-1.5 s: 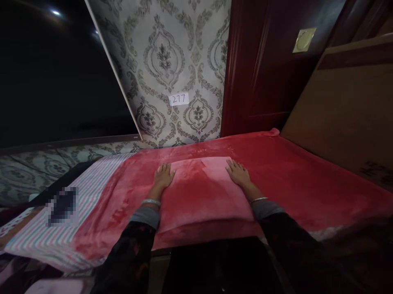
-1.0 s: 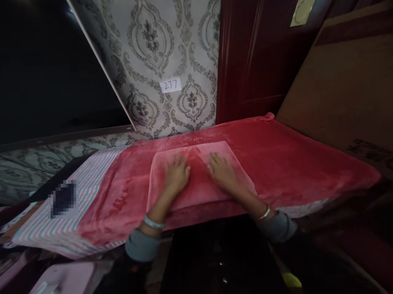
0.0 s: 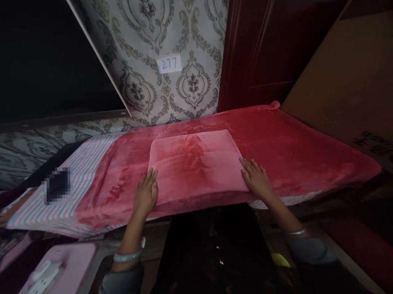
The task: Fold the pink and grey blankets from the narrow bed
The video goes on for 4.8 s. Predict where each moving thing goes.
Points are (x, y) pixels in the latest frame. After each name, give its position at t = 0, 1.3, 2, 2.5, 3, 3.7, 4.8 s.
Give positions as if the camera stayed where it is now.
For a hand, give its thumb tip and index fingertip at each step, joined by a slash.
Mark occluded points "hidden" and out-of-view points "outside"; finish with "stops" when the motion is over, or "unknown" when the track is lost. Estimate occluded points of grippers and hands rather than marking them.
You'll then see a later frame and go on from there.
pink fleece blanket: (195, 167) (195, 167) (197, 172) (195, 171) (192, 150) (195, 158) (196, 157)
left hand: (154, 183)/(157, 172) (165, 197)/(162, 181) (146, 200)/(154, 178) (141, 181)/(152, 167) (138, 146)/(143, 146) (172, 145)/(168, 137) (172, 138)/(171, 140)
right hand: (243, 170)/(239, 160) (243, 179)/(238, 165) (250, 185)/(242, 166) (246, 166)/(238, 154) (251, 129)/(247, 128) (220, 138)/(221, 131) (216, 147)/(218, 138)

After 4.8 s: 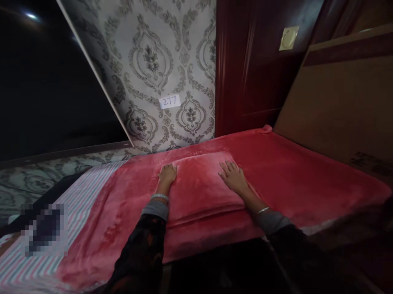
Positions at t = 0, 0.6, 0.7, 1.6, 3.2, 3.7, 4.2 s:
pink fleece blanket: (200, 186) (202, 189) (202, 189) (202, 189) (200, 187) (201, 195) (203, 198)
left hand: (175, 166)/(173, 167) (168, 182)/(161, 176) (180, 187)/(174, 175) (205, 218)/(204, 200) (160, 200)/(164, 194) (159, 187)/(156, 187) (165, 159)/(163, 162)
right hand: (220, 173)/(220, 164) (221, 175)/(221, 167) (219, 185)/(216, 174) (221, 210)/(218, 195) (235, 174)/(231, 168) unknown

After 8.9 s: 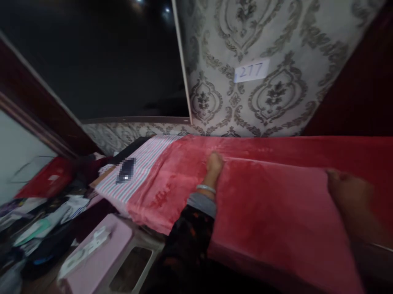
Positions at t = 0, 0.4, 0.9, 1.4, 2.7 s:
pink fleece blanket: (276, 216) (263, 214) (262, 210) (264, 209) (258, 201)
left hand: (220, 156)/(219, 156) (214, 150)/(212, 149) (226, 148)/(218, 140) (262, 173)/(262, 161) unknown

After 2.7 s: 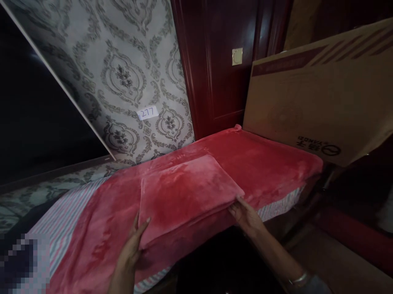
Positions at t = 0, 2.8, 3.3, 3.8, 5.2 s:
pink fleece blanket: (184, 194) outside hidden outside hidden

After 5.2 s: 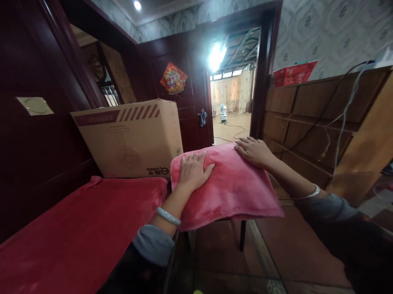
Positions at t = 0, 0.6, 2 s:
left hand: (212, 164)/(206, 154) (199, 158)/(194, 151) outside
right hand: (232, 146)/(231, 142) (221, 150)/(217, 147) (199, 221)/(188, 201)

